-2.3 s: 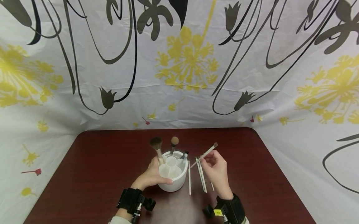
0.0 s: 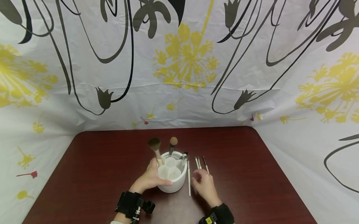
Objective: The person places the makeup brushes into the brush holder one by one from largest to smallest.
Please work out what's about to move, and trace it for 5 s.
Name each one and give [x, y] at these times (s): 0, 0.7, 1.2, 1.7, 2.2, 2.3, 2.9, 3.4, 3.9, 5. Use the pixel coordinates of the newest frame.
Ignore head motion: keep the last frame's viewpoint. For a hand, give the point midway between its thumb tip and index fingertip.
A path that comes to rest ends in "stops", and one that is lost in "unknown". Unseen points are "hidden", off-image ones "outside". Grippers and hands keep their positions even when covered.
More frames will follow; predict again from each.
slim white brush with dark tip: [200, 164] [200, 164] [202, 170] [203, 167] [202, 161] [201, 161] [194, 161] [194, 162] [187, 167] [182, 159]
right hand: [196, 177] [205, 176] [205, 177] [206, 172] [205, 166] [204, 166] [195, 164] [193, 164] [191, 167] [190, 181]

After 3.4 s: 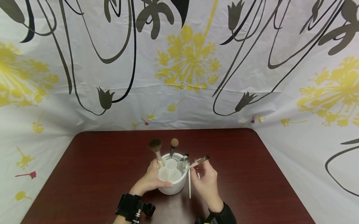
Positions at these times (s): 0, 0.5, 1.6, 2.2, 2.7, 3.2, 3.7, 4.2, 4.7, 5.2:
slim white brush with dark tip: [196, 164] [188, 169] [184, 160] stops
slim white brush with small gray tip: [190, 180] [190, 180] [190, 180] [189, 173] [192, 173] [196, 168] [198, 164] [198, 164] [197, 164] [189, 164]
right hand: [195, 166] [192, 169] [191, 183] [192, 184] [196, 182] [199, 178] [200, 173] [198, 167] [193, 167] [190, 166]

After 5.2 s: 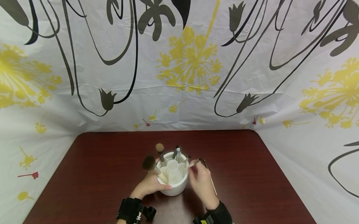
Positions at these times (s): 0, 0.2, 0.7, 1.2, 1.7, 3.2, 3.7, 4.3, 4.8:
slim white brush with small gray tip: [191, 166] [187, 168] [185, 170] stops
slim white brush with pale tip: [199, 171] [199, 171] [199, 171] [199, 171] [199, 174] [199, 163] [201, 165] [198, 169] [191, 171]
right hand: [192, 168] [191, 169] [204, 168] [203, 177] [203, 181] [202, 175] [200, 171] [196, 171] [193, 173]

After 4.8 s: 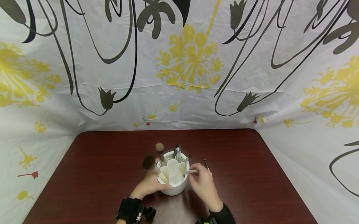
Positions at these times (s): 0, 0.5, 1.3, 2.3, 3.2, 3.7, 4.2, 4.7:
right hand: [193, 173] [203, 172] [211, 178] [213, 176] [213, 169] [211, 167] [206, 166] [199, 168]

